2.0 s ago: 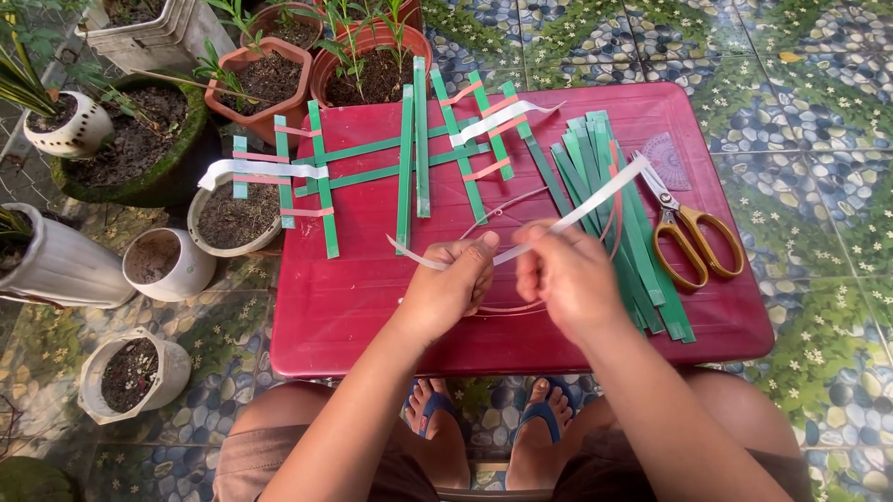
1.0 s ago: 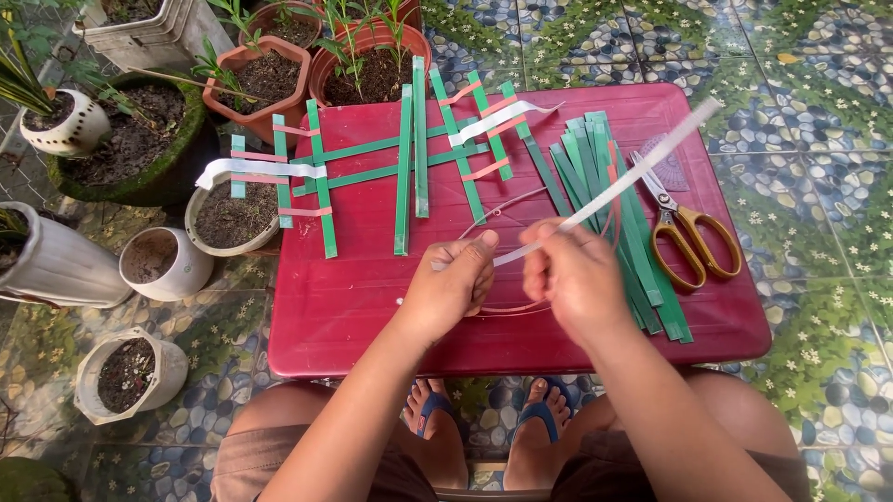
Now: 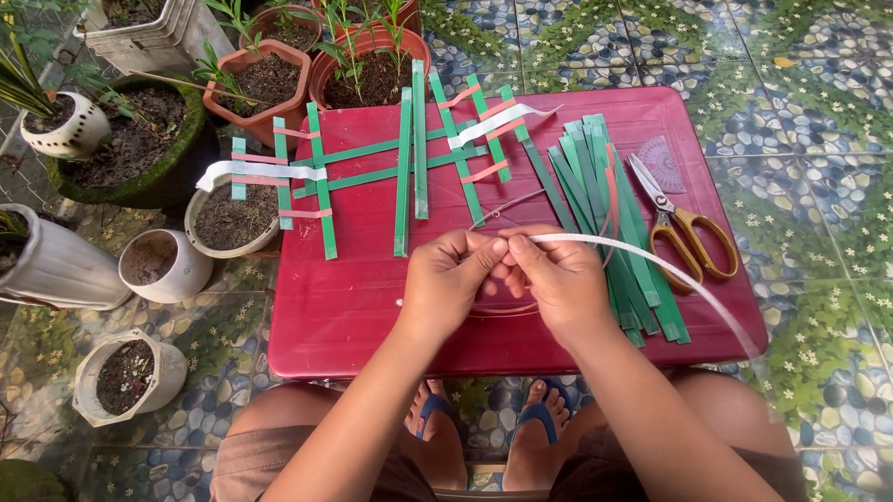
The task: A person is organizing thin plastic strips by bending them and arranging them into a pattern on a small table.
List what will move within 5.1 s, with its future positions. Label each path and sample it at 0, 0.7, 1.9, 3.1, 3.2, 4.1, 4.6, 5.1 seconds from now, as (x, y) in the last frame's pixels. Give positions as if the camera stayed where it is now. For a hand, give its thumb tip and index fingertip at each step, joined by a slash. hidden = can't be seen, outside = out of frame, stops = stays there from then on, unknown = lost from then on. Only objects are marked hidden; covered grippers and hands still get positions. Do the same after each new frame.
white plastic strip: (642, 254) (637, 150) (547, 230) (498, 224) (498, 222) (509, 236) (510, 236) (505, 247)
left hand: (515, 242)/(511, 253) (501, 259)/(502, 294) (491, 253)/(488, 288) (422, 201)/(408, 173) (419, 202)/(392, 170) (428, 212)/(400, 166) (427, 207)/(398, 201) (430, 211)/(417, 180)
right hand: (513, 241)/(502, 238) (526, 234)/(519, 234) (525, 239)/(515, 232) (579, 202)/(579, 176) (583, 200)/(592, 171) (591, 194)/(614, 156) (584, 201)/(607, 164) (577, 204)/(599, 168)

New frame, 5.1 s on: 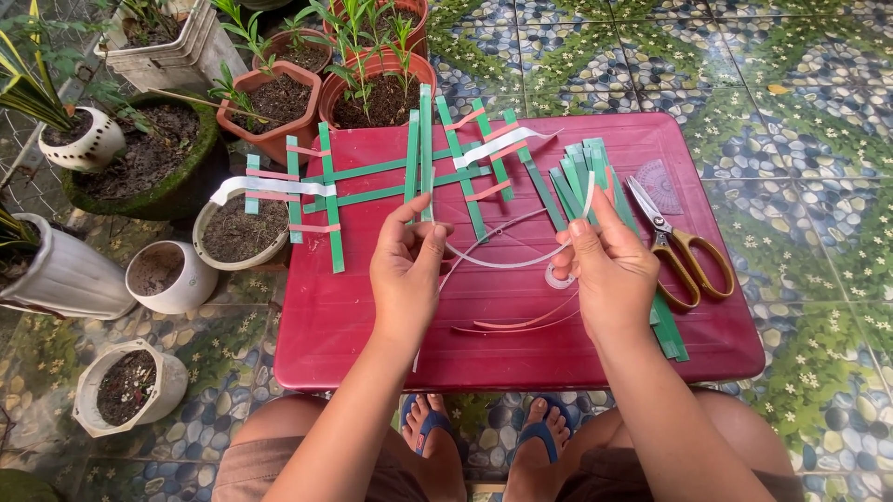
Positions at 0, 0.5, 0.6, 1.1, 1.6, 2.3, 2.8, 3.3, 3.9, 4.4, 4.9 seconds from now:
white plastic strip: (508, 265) (509, 276) (509, 276) (516, 257) (513, 235) (510, 297) (512, 307) (531, 289) (556, 292) (521, 291) (521, 291)
white plastic strip: (453, 268) (453, 268) (453, 268) (453, 268) (453, 268) (453, 268) (453, 268) (453, 268) (437, 264) (481, 252) (574, 243)
left hand: (437, 229)/(424, 200) (446, 237)/(446, 207) (446, 237)/(446, 207) (453, 235)/(449, 211) (456, 235)/(449, 228) (477, 256)/(490, 225) (484, 267)/(500, 237) (444, 237)/(443, 224) (422, 281)/(414, 266) (428, 286)/(435, 279) (500, 283)/(506, 300)
right hand: (577, 225)/(599, 191) (572, 229)/(579, 198) (572, 230)/(579, 199) (576, 233)/(585, 205) (571, 231)/(576, 211) (557, 237)/(558, 208) (548, 243)/(538, 219) (594, 221)/(599, 198) (600, 222)/(605, 203) (525, 266)/(520, 266) (502, 270)/(489, 277)

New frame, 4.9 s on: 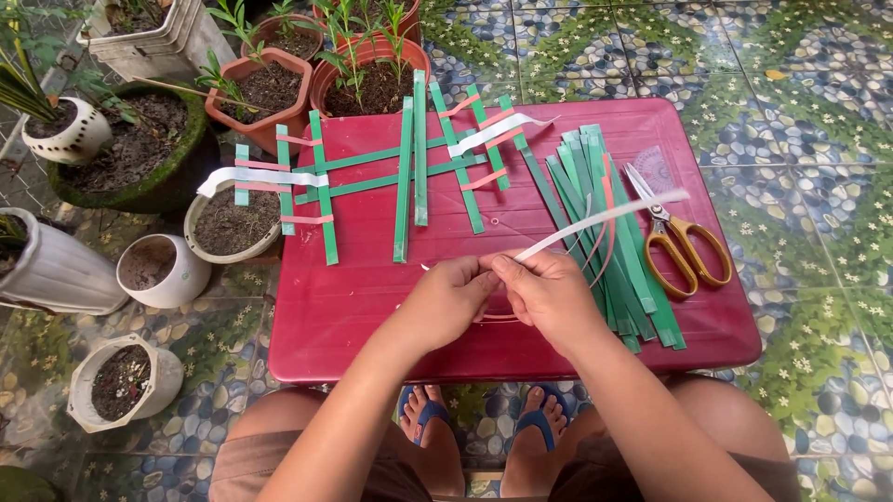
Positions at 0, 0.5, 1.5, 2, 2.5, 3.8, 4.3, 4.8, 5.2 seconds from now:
white plastic strip: (572, 229) (561, 229) (525, 260) (519, 252) (526, 248) (645, 206) (655, 238) (664, 231) (639, 222)
left hand: (497, 272)/(502, 289) (486, 276)/(490, 304) (488, 286)/(492, 312) (475, 281)/(481, 301) (480, 277)/(488, 296) (485, 275)/(492, 298) (482, 268)/(492, 280) (480, 268)/(490, 285) (474, 256)/(477, 263)
right hand: (498, 259)/(485, 266) (549, 222)/(529, 238) (569, 219)/(549, 218) (572, 215)/(554, 216) (516, 242)/(501, 258) (501, 250)/(494, 280) (506, 245)/(494, 278) (512, 243)/(497, 267) (550, 228)/(535, 225)

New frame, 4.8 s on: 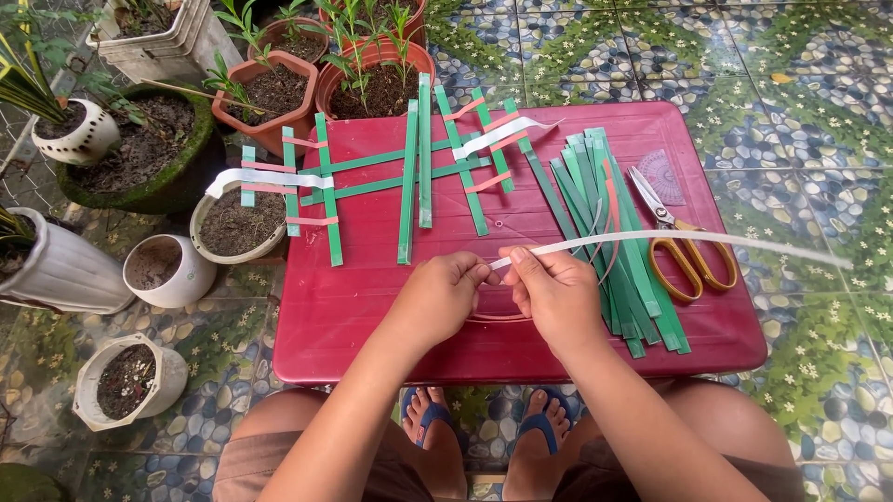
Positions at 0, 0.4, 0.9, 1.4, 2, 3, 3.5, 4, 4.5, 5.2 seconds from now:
white plastic strip: (667, 234) (642, 225) (636, 230) (595, 245) (589, 251) (586, 248) (558, 246) (547, 247) (546, 240) (586, 211)
left hand: (483, 270)/(493, 287) (477, 258)/(480, 265) (485, 241)/(494, 237) (472, 236)/(488, 236) (472, 235)/(490, 241) (477, 238)/(492, 236) (468, 236)/(486, 237) (471, 236)/(485, 236) (464, 233)/(480, 231) (431, 220)/(437, 218)
right hand: (515, 246)/(500, 269) (553, 231)/(538, 227) (544, 237)/(530, 229) (538, 240)/(523, 233) (532, 246)/(515, 236) (539, 242)/(521, 231) (541, 242)/(524, 232) (538, 242)/(521, 233) (553, 234)/(532, 225) (621, 205)/(601, 200)

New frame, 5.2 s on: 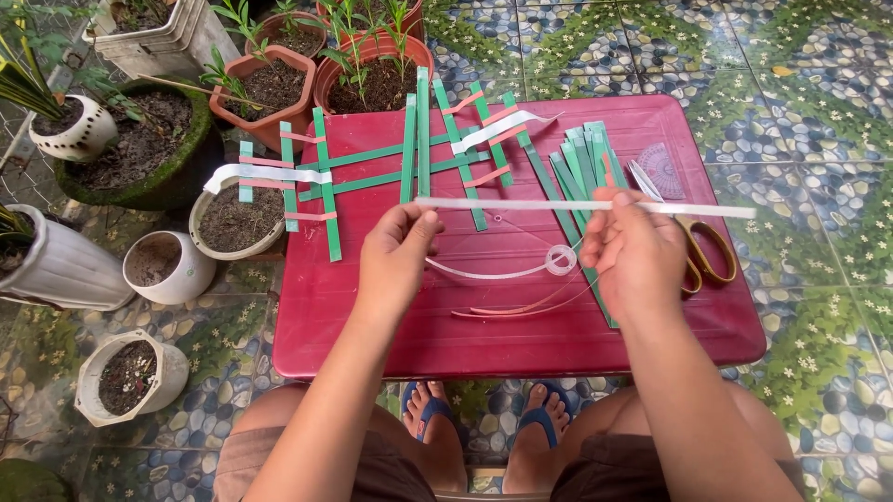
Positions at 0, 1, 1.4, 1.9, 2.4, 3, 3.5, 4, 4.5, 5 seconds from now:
white plastic strip: (519, 275) (487, 165) (545, 209) (552, 219) (555, 231) (474, 354) (479, 355) (481, 356) (485, 359) (485, 364)
white plastic strip: (586, 205) (580, 218) (564, 221) (556, 217) (556, 229) (483, 354) (485, 355) (487, 356) (490, 359) (490, 365)
left hand: (431, 215)/(437, 212) (441, 224)/(456, 217) (483, 253)/(494, 243) (492, 270)/(499, 256) (499, 276)/(508, 269) (492, 239)/(504, 232) (483, 230)/(495, 232) (475, 225)/(489, 226) stops
right hand: (621, 199)/(601, 193) (620, 207)/(592, 201) (588, 211)/(561, 201) (600, 205)/(570, 193) (583, 208)/(556, 210) (471, 290)/(492, 323) (469, 294)/(493, 333) (478, 307)/(476, 330) (479, 309)/(475, 331) (471, 316)/(474, 340)

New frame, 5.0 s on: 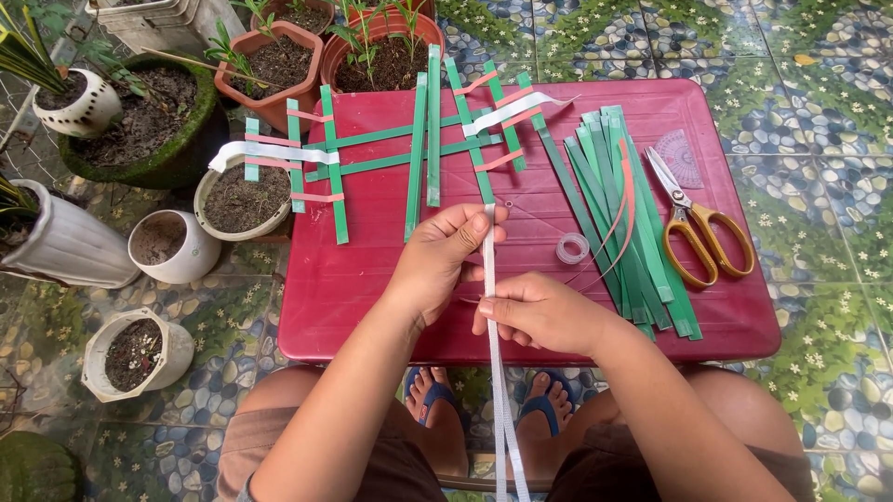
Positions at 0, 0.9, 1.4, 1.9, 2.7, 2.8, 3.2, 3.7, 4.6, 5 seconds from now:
white plastic strip: (497, 354) (502, 354) (502, 338) (464, 299) (434, 284) (434, 284) (466, 289) (447, 275) (429, 255) (412, 263)
white plastic strip: (498, 354) (504, 354) (503, 338) (464, 299) (434, 284) (434, 284) (466, 289) (447, 275) (429, 255) (412, 263)
left hand: (487, 212)/(501, 211) (469, 204)/(493, 214) (432, 187)/(456, 212) (383, 177)/(411, 200) (324, 164)/(355, 188) (321, 163)/(351, 188) (419, 189)/(442, 220) (389, 174)/(420, 208) (367, 172)/(400, 210) (355, 148)/(385, 162)
right hand: (481, 304)/(482, 328) (480, 293)/(488, 323) (470, 288)/(469, 315) (460, 289)/(453, 319) (449, 303)/(467, 346) (448, 302)/(465, 343) (469, 280)/(479, 322) (459, 284)/(463, 325) (467, 275)/(460, 318) (466, 287)/(488, 327)

